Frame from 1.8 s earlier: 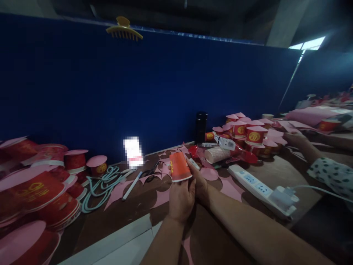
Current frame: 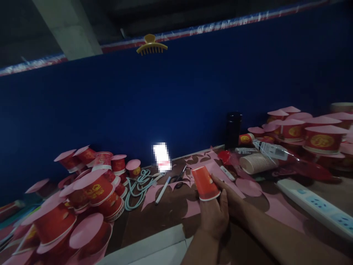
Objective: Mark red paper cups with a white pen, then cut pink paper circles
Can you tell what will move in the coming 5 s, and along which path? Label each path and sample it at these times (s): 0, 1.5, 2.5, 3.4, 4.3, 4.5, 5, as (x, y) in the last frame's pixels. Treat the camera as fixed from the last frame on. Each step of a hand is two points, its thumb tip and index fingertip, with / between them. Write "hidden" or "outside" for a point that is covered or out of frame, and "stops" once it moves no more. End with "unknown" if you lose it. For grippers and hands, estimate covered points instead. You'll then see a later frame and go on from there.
red paper cup with gold print: (205, 183) (211, 180) (204, 180) hidden (203, 182) (202, 181) (200, 177)
white pen: hidden hidden (219, 181) (222, 180) (221, 188) (220, 188) (213, 189)
right hand: (209, 175)/(199, 180) (218, 174)/(208, 173) (212, 178)/(207, 174) (215, 176)/(213, 169) (214, 185)/(207, 176) (213, 186)/(208, 177) (209, 190)/(203, 179)

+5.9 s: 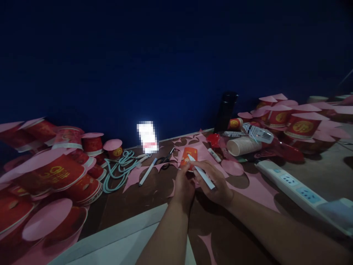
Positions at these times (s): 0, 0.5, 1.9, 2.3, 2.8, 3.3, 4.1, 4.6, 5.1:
red paper cup with gold print: (189, 158) (187, 157) (188, 162) (196, 164) (200, 156) (200, 159) (198, 156) (206, 157) (202, 159)
white pen: (202, 173) (206, 173) (211, 162) (214, 157) (217, 155) (215, 156) (219, 157) hidden hidden
left hand: (191, 163)/(192, 163) (187, 162)/(186, 162) (174, 157)/(185, 156) (184, 157)/(197, 156) (198, 164)/(198, 160) (207, 167)/(203, 160) (209, 172)/(208, 169) (220, 179)/(217, 170) (214, 175)/(215, 168)
right hand: (197, 174)/(191, 163) (199, 173)/(193, 163) (205, 162)/(203, 150) (207, 154)/(207, 149) (212, 150)/(211, 147) (210, 153)/(209, 148) (212, 152)/(209, 146) (216, 148)/(210, 148) unknown

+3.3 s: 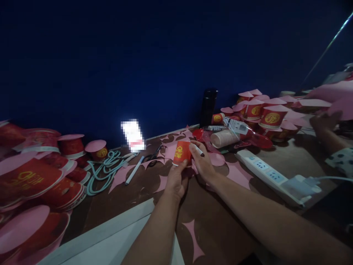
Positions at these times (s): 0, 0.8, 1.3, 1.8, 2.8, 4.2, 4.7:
left hand: (189, 160)/(186, 154) (191, 164)/(189, 162) (201, 170)/(198, 162) (196, 167)/(197, 160) (172, 158)/(171, 156) (182, 157)/(181, 153) (174, 155)/(177, 153)

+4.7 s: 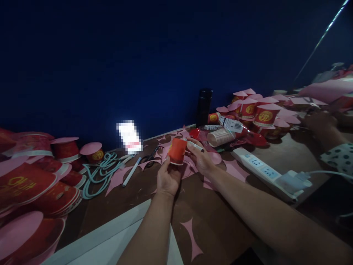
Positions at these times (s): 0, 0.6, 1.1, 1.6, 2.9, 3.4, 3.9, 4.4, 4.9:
red paper cup with gold print: (177, 151) (181, 149) (179, 147) (180, 149) (169, 147) stops
white pen: (195, 146) (197, 146) (196, 146) (196, 147) (190, 151) (185, 161) (186, 162) (187, 160) (191, 149)
left hand: (171, 156)/(174, 153) (179, 158)/(180, 154) (183, 158)/(182, 156) (173, 156)/(176, 154) (173, 156)/(171, 152) (169, 155)/(171, 152) (164, 154)/(168, 152) (161, 156)/(164, 152) (165, 157)/(166, 153)
right hand: (189, 144)/(188, 139) (189, 143)/(189, 140) (190, 144)/(189, 138) (189, 144)/(189, 139) (182, 152)/(185, 141) (180, 161)/(174, 153) (179, 163)/(173, 155) (181, 159)/(177, 150) (182, 148)/(185, 142)

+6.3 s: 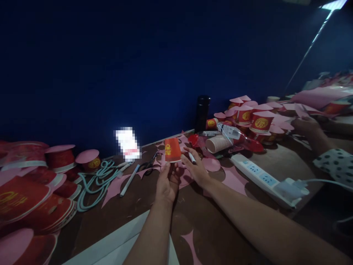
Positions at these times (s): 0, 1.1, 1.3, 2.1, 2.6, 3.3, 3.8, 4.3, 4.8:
red paper cup with gold print: (173, 150) (171, 154) (167, 154) (165, 155) (164, 154) (166, 153) (168, 154) (170, 154) (171, 154)
white pen: (191, 158) (190, 158) (191, 159) (186, 169) (191, 163) (187, 168) stops
left hand: (170, 163)/(170, 161) (171, 162)/(172, 161) (161, 162)/(163, 163) (161, 163)/(163, 163) (162, 163)/(164, 162) (165, 163)/(165, 164) (165, 163)/(166, 163) stops
right hand: (183, 156)/(185, 146) (180, 159)/(182, 149) (185, 156)/(183, 149) (180, 169)/(175, 162) (184, 162)/(179, 155) (181, 168)/(179, 163) stops

